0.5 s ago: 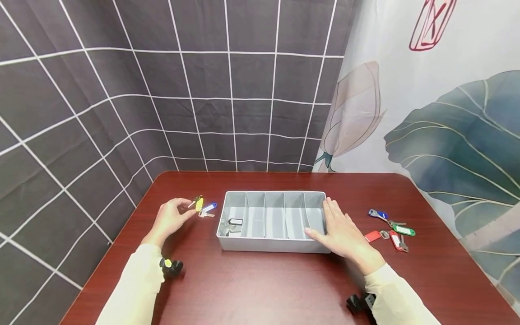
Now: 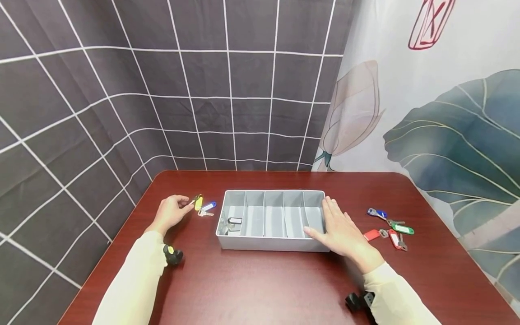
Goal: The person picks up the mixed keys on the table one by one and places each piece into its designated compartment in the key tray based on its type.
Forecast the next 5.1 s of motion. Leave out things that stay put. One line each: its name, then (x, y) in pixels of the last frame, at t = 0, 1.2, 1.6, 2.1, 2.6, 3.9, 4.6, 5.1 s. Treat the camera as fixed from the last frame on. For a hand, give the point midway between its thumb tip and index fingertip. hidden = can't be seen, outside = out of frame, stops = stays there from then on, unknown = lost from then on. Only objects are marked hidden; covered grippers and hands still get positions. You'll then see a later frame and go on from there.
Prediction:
key with yellow tag: (198, 202) (197, 202) (197, 203) (193, 207) (191, 209) (187, 209) stops
left hand: (192, 204) (189, 204) (187, 207) (183, 212) (179, 215) (188, 213) (185, 216) (184, 219)

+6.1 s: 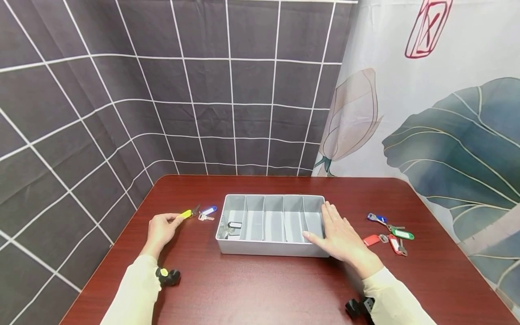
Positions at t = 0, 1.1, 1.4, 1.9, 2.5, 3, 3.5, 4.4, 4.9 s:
key with yellow tag: (188, 214) (189, 209) (189, 205) (193, 202) (203, 199) (217, 198) (233, 200) (249, 210) (250, 214)
left hand: (184, 217) (184, 212) (185, 209) (188, 204) (197, 200) (212, 200) (228, 202) (245, 210) (247, 213)

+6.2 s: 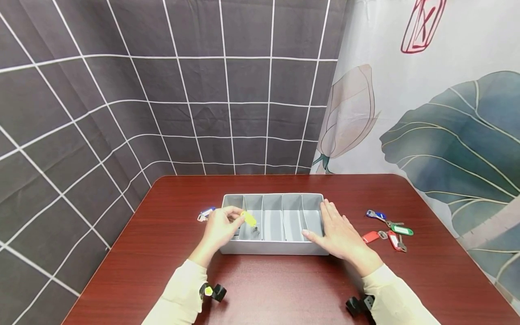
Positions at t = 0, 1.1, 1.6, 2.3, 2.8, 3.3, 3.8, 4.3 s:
key with yellow tag: (250, 221) (259, 236) stops
left hand: (248, 216) (238, 209) (217, 200) (203, 204) (202, 211) (205, 211) (208, 213) (208, 214)

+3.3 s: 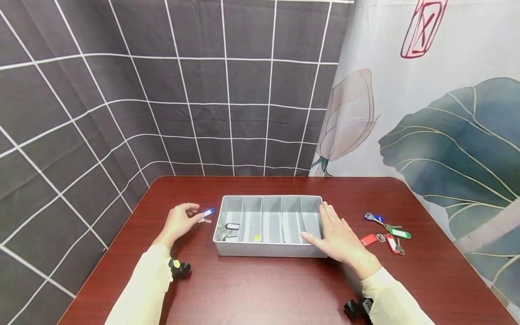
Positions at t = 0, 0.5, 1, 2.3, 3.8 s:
left hand: (204, 212) (206, 214) (207, 216) (206, 220) (205, 223)

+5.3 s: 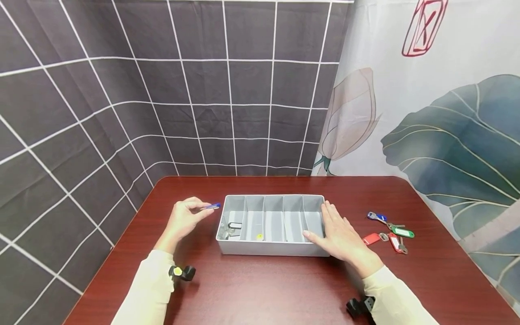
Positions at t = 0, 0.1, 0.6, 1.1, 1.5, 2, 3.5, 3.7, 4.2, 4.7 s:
key with blue tag: (213, 207) (213, 206) (222, 203) (239, 203) (254, 208) (269, 214) (273, 226) (270, 235) (276, 236) (276, 236)
left hand: (215, 209) (216, 208) (223, 206) (241, 207) (255, 211) (270, 219) (279, 228) (278, 226) (276, 222) (259, 218)

